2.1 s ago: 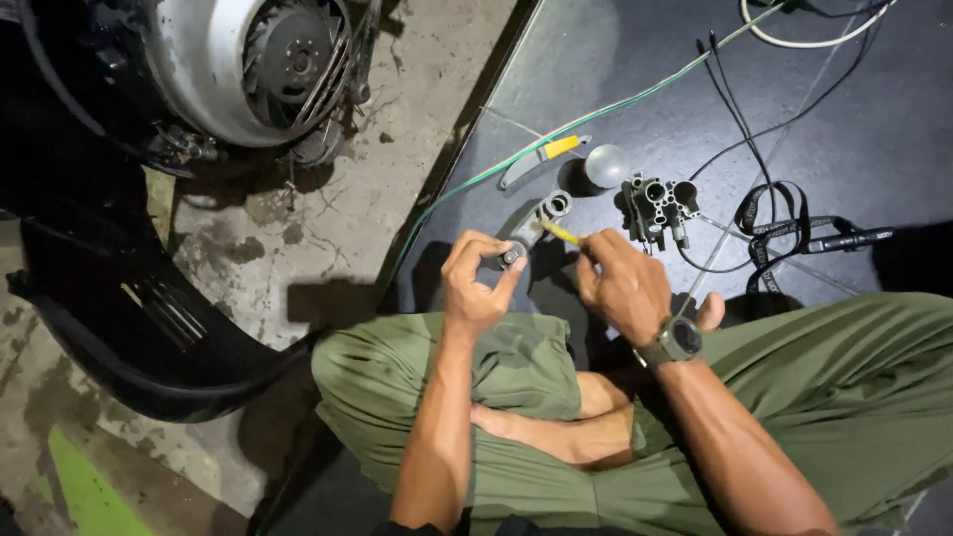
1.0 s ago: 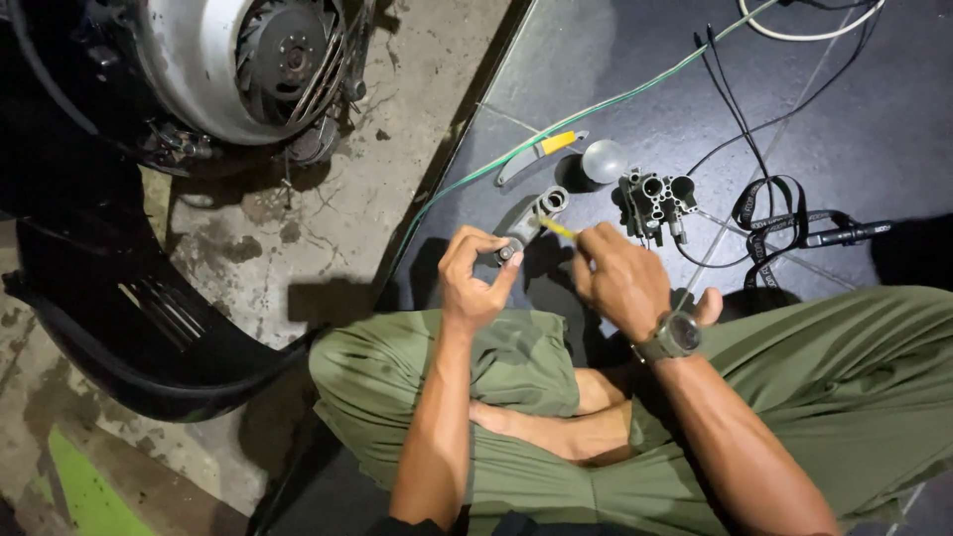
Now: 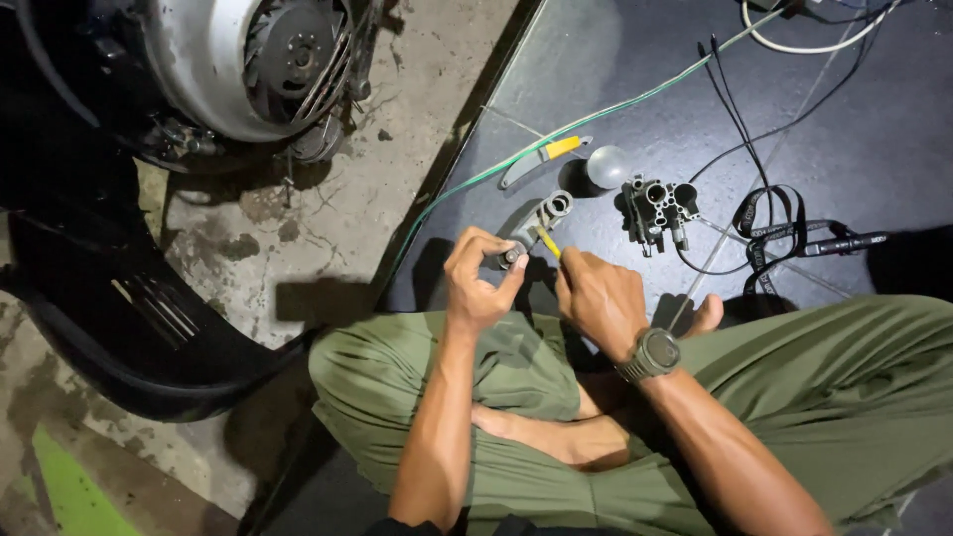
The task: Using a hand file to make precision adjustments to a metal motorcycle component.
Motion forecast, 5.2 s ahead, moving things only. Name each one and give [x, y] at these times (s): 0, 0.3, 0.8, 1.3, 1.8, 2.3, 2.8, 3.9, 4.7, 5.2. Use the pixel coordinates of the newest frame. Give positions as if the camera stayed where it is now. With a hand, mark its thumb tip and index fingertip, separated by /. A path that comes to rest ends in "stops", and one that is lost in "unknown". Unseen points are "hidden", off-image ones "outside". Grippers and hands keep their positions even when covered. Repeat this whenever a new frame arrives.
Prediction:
silver metal link arm: [535, 226] [535, 226] [535, 224] [536, 224] [530, 226] [527, 228] [548, 241] [544, 252] stops
yellow-handled hand file: [560, 256] [560, 249] [561, 239] [562, 237] [557, 241] [570, 217] [641, 232] [613, 230] [577, 230] [590, 226]
left hand: [528, 257]/[511, 254] [528, 256]/[513, 253] [532, 255]/[519, 249] [531, 253]/[518, 249] [527, 254]/[513, 248] [533, 258]/[513, 248] [537, 251]/[518, 241] stops
right hand: [562, 274]/[574, 277] [561, 262]/[568, 269] [560, 249]/[567, 255] [561, 249]/[568, 255] [557, 255]/[565, 262] [569, 229]/[583, 228] [644, 246]/[645, 230] [627, 241]/[628, 246] [590, 248]/[585, 242] [601, 243]/[604, 237]

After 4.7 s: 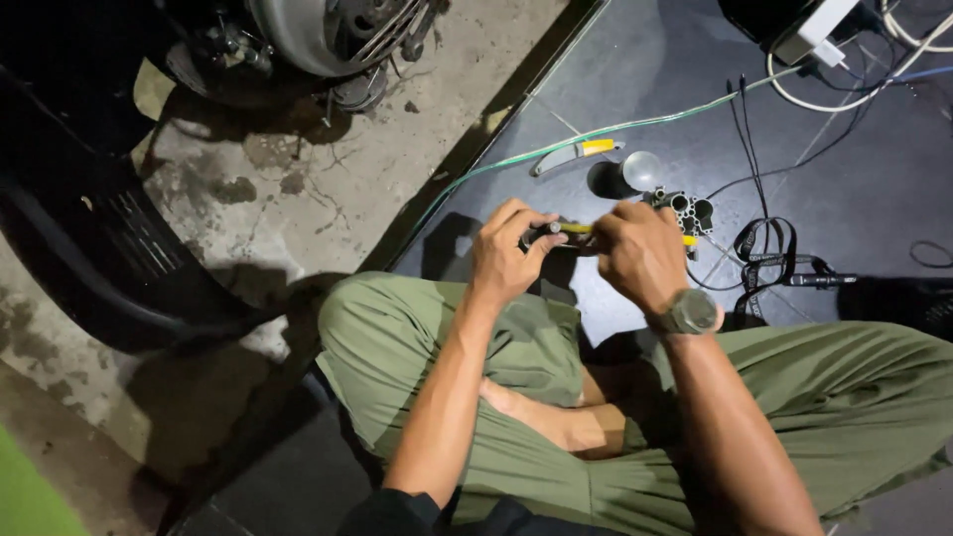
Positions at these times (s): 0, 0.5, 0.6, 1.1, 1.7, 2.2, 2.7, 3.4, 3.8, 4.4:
yellow-handled hand file: [596, 231] [605, 230] [614, 232] [610, 234] [661, 250] [652, 233] [622, 232] [627, 231] [630, 235] [618, 236]
right hand: [605, 249]/[601, 243] [613, 247]/[616, 242] [622, 238]/[630, 248] [618, 240]/[625, 249] [663, 260]/[665, 249] [663, 243]/[651, 237] [638, 246]/[625, 241] [635, 242]/[631, 240] [633, 246]/[635, 249] [622, 246]/[627, 247]

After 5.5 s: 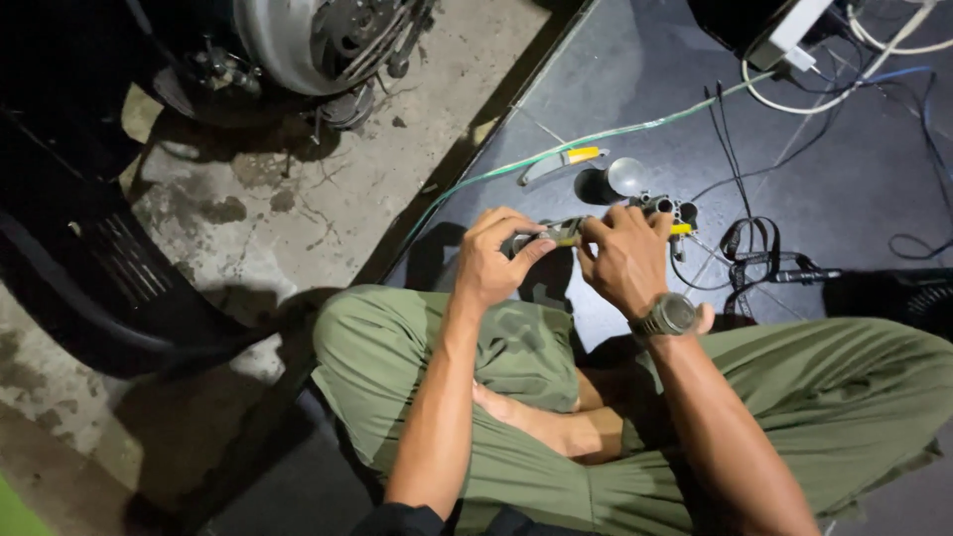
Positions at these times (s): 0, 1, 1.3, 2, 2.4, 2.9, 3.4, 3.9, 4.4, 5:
yellow-handled hand file: [584, 238] [588, 235] [587, 234] [589, 236] [585, 239] [600, 237] [623, 245] [599, 251] [617, 236] [637, 251]
right hand: [578, 239]/[592, 245] [587, 236]/[600, 238] [588, 229]/[603, 236] [585, 235]/[602, 239] [583, 237]/[596, 239] [559, 246]/[576, 249] [620, 244]/[630, 241] [596, 256]/[600, 255] [609, 239]/[612, 237] [631, 256]/[638, 251]

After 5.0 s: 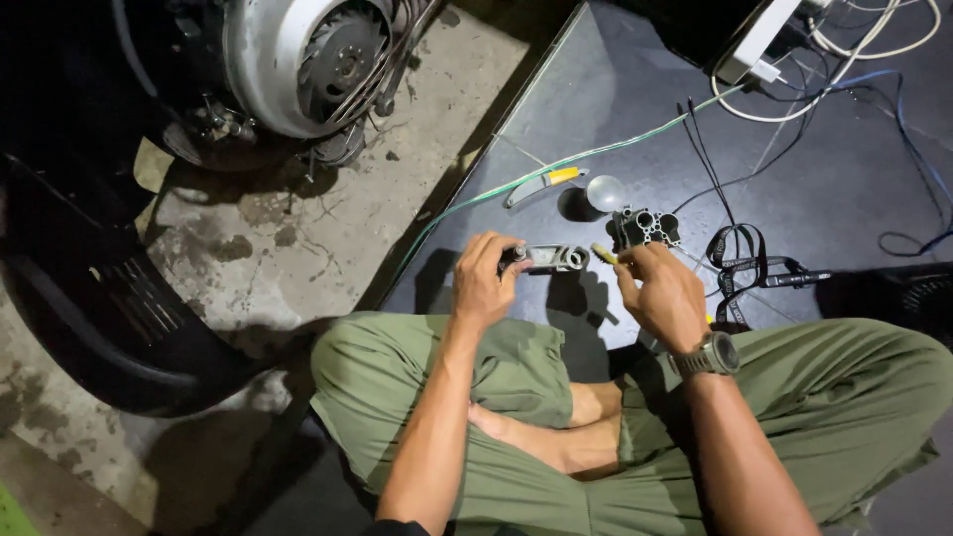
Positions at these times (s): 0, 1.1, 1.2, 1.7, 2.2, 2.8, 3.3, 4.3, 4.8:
silver metal link arm: [548, 258] [546, 275] [546, 274] [539, 273] [537, 274] [545, 276] [544, 270] [542, 266] [543, 261]
yellow-handled hand file: [622, 265] [595, 276] [589, 275] [562, 265] [556, 264] [600, 273] [587, 264] [578, 265] [578, 259]
right hand: [617, 270]/[624, 265] [593, 278]/[609, 288] [592, 282]/[600, 290] [566, 274]/[574, 276] [556, 270]/[562, 271] [604, 276]/[609, 281] [592, 267]/[592, 271] [579, 259]/[581, 270] [578, 262]/[577, 270]

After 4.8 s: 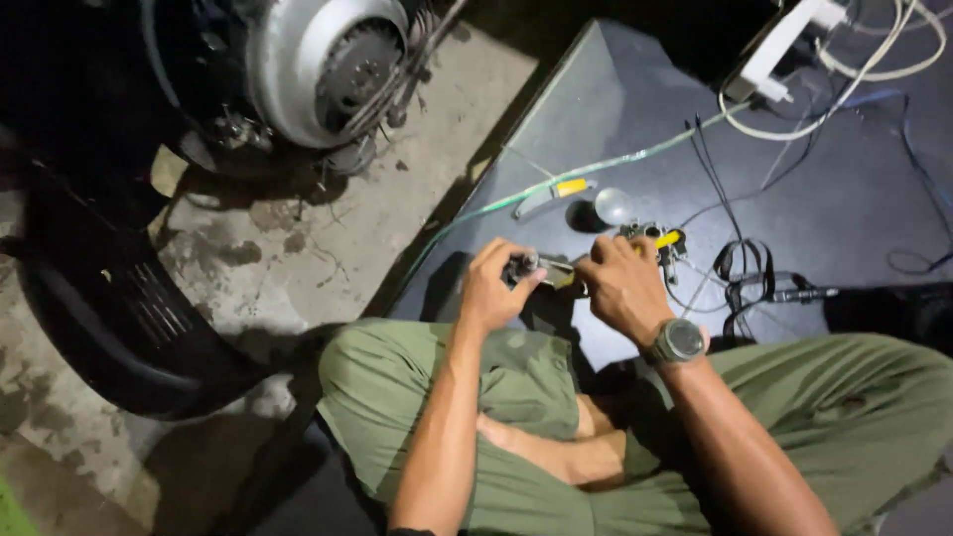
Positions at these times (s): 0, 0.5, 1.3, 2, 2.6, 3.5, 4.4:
yellow-handled hand file: [587, 268] [620, 283] [581, 289] [558, 289] [566, 277] [575, 268] [580, 262]
right hand: [586, 272]/[585, 279] [619, 288]/[616, 277] [580, 301]/[574, 283] [560, 306]/[560, 303] [567, 303]/[561, 286] [574, 288]/[571, 274] [582, 289]/[579, 262]

